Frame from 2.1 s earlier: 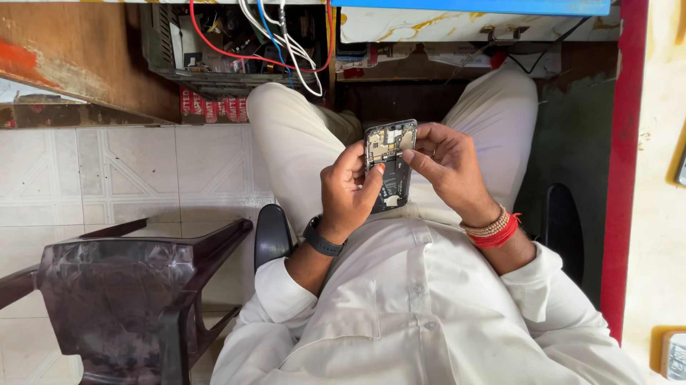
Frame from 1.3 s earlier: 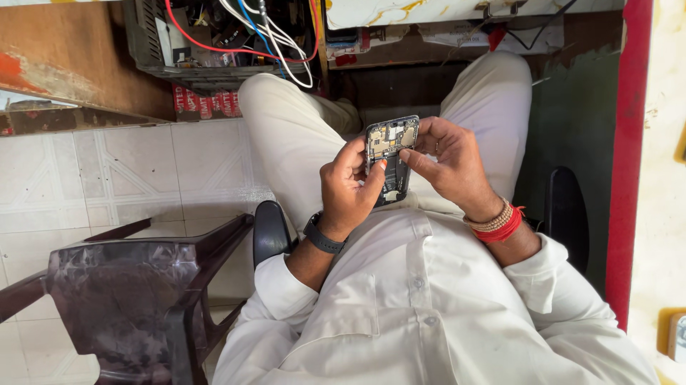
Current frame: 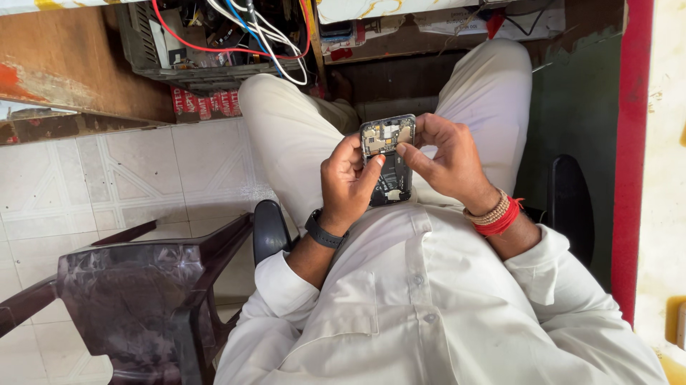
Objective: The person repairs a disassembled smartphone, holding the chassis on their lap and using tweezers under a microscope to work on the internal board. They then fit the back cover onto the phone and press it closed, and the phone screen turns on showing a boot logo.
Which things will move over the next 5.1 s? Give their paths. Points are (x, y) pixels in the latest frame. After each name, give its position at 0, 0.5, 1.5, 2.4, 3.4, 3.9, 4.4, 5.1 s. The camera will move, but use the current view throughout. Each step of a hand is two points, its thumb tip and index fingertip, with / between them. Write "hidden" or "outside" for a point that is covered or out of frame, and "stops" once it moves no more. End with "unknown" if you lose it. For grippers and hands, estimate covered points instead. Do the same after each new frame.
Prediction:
disassembled smartphone chassis: (387, 159) (392, 172) (395, 172) (403, 162) (443, 128) outside hidden hidden
left hand: (382, 158)/(377, 133) (382, 168)/(379, 148) (386, 178)/(380, 148) (392, 164)/(381, 140) (437, 120)/(430, 82) outside outside outside
right hand: (403, 148)/(404, 137) (394, 163)/(397, 139) (392, 162)/(397, 148) (448, 165)/(441, 153) (470, 117)/(477, 91) outside outside outside

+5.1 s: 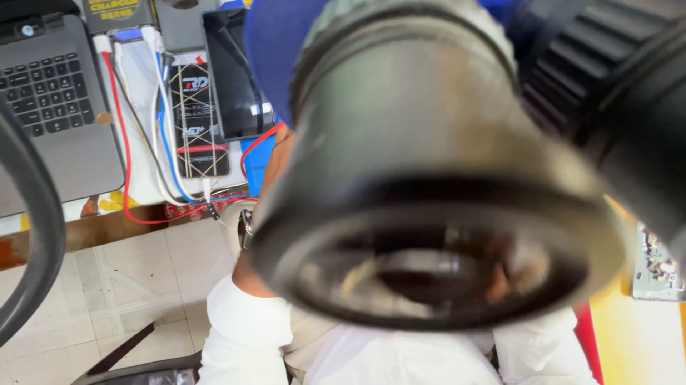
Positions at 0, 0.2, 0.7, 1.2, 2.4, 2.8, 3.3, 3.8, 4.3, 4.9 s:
disassembled smartphone chassis: hidden hidden (347, 142) (343, 146) (346, 147) (345, 150) (343, 154) (343, 158) stops
metal tweezers: hidden hidden (435, 167) (434, 202) (407, 210) (405, 215) (403, 217) (399, 223) (395, 222) (382, 210)
left hand: (342, 149)/(335, 130) (338, 174)/(331, 157) (331, 172)/(336, 159) (349, 193)/(347, 165) (357, 194)/(357, 167) (357, 196)/(357, 169) (355, 200)/(352, 173) (353, 181)/(352, 179) stops
right hand: (494, 145)/(499, 138) (503, 140)/(506, 135) (425, 172)/(422, 164) (412, 196)/(413, 184) (394, 190)/(396, 197) (391, 195)/(394, 200) (390, 196)/(392, 203) (386, 204)/(388, 210) (383, 202)/(387, 209) (371, 190)/(373, 183)

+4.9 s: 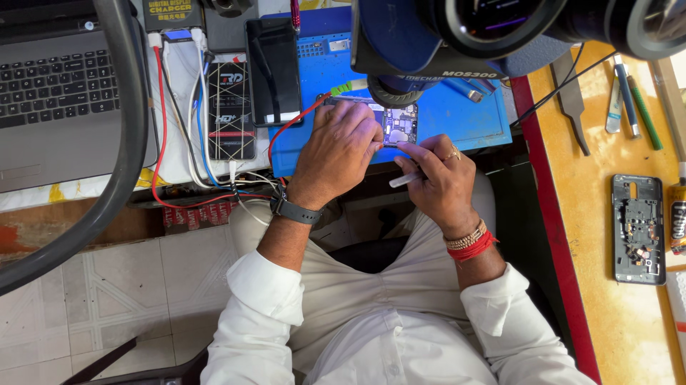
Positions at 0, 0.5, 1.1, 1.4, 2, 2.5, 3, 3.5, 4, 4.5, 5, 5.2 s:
disassembled smartphone chassis: (368, 122) (369, 122) (364, 120) (367, 119) (367, 120) (369, 123) (367, 123) (366, 122) (365, 122) (349, 121) (338, 115) (335, 117)
metal tweezers: (409, 178) (411, 157) (412, 147) (413, 147) (469, 122) (479, 145) (430, 137) (403, 136) (404, 141) (402, 147) hidden hidden
left hand: (381, 144)/(374, 140) (366, 137)/(368, 132) (387, 142)/(393, 127) (386, 138)/(395, 122) (384, 135)/(381, 117) (386, 139)/(384, 121) (385, 138)/(388, 111) (386, 140)/(394, 113) (390, 139)/(389, 134) (388, 138)/(387, 132) (375, 150)/(387, 135) (374, 150)/(386, 135)
right hand: (396, 158)/(401, 146) (403, 142)/(408, 144) (401, 141)/(408, 141) (401, 141)/(409, 141) (450, 128)/(446, 117) (456, 143)/(449, 122) (420, 139)/(422, 134) (398, 141)/(407, 135) (403, 141)/(404, 133) (404, 146)/(403, 135) (391, 143)/(404, 122) (395, 146)/(414, 120)

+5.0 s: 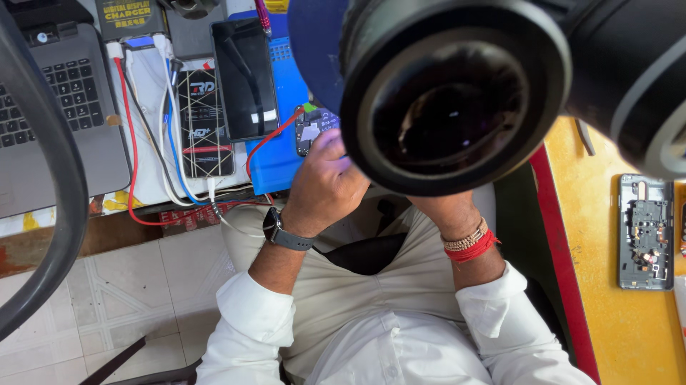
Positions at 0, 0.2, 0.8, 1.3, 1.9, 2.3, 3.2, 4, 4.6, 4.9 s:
disassembled smartphone chassis: (319, 126) (317, 128) hidden hidden hidden hidden hidden (401, 129) (398, 128) (395, 128)
left hand: (367, 164)/(379, 149) (366, 164)/(379, 147) (366, 170)/(364, 161) (369, 181)/(345, 130) (380, 181)/(344, 119) (375, 181)/(366, 140) (380, 175)/(381, 137) (356, 174)/(363, 151) (350, 173)/(355, 151) (351, 176)/(351, 152)
right hand: (385, 155)/(400, 130) (391, 158)/(412, 127) (488, 130)/(465, 130) (420, 152)/(449, 105) (416, 151)/(446, 103) (407, 158)/(447, 110) (421, 137)/(439, 157) (414, 138)/(414, 149) stops

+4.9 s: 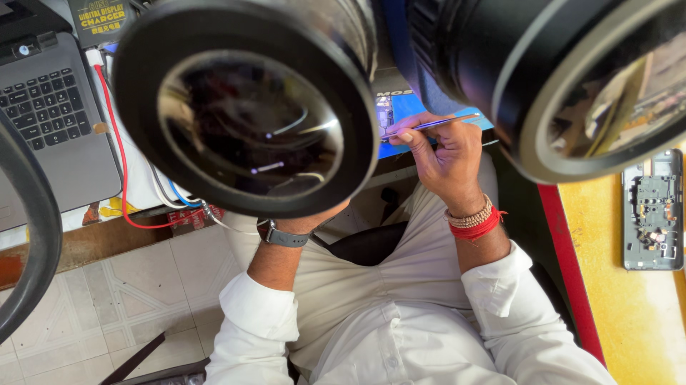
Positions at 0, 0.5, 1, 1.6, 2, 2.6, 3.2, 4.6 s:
disassembled smartphone chassis: (386, 114) (374, 134) (345, 131) (349, 154) (347, 148) (343, 144) stops
metal tweezers: (431, 125) (440, 131) (557, 366) (448, 190) (459, 153) (412, 124) (410, 121) (409, 109)
left hand: (342, 168)/(340, 143) (355, 161)/(354, 140) (331, 164)/(324, 106) (353, 179)/(332, 143) (355, 194)/(344, 171) (344, 186)/(353, 171) (343, 182)/(354, 170) (342, 188)/(351, 174)
right hand: (400, 125)/(402, 133) (410, 128)/(411, 129) (620, 370)/outside (416, 176)/(418, 162) (445, 156)/(419, 149) (383, 139)/(383, 137) (380, 136)/(380, 133) (389, 115)/(388, 120)

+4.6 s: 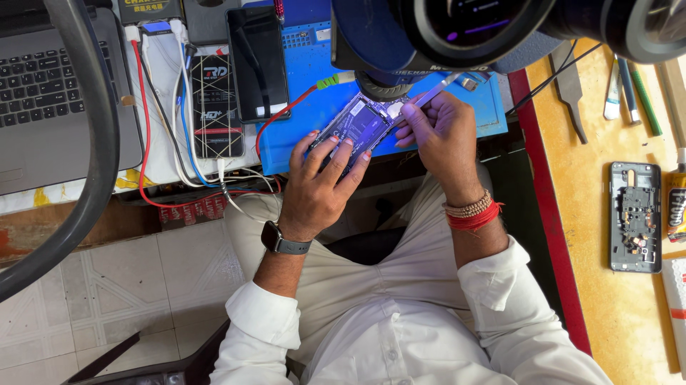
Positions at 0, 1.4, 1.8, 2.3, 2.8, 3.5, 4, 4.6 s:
disassembled smartphone chassis: (359, 125) (368, 128) (369, 124) (363, 120) (350, 121) (332, 123) (328, 130) (323, 139)
metal tweezers: (426, 99) (483, 121) (456, 123) (467, 113) hidden hidden hidden (473, 142)
left hand: (357, 170)/(367, 157) (373, 167)/(350, 114) (378, 165)/(379, 124) (372, 150)/(387, 130) (381, 147)/(381, 135) (381, 146)/(377, 127) (394, 141)/(381, 115) (408, 129)/(392, 94)
right hand: (407, 104)/(404, 109) (469, 123)/(453, 113) (443, 129)/(429, 126) (424, 117)/(424, 112) (437, 109)/(440, 80) (422, 130)/(435, 90) (414, 141)/(440, 91) (427, 129)/(434, 127)

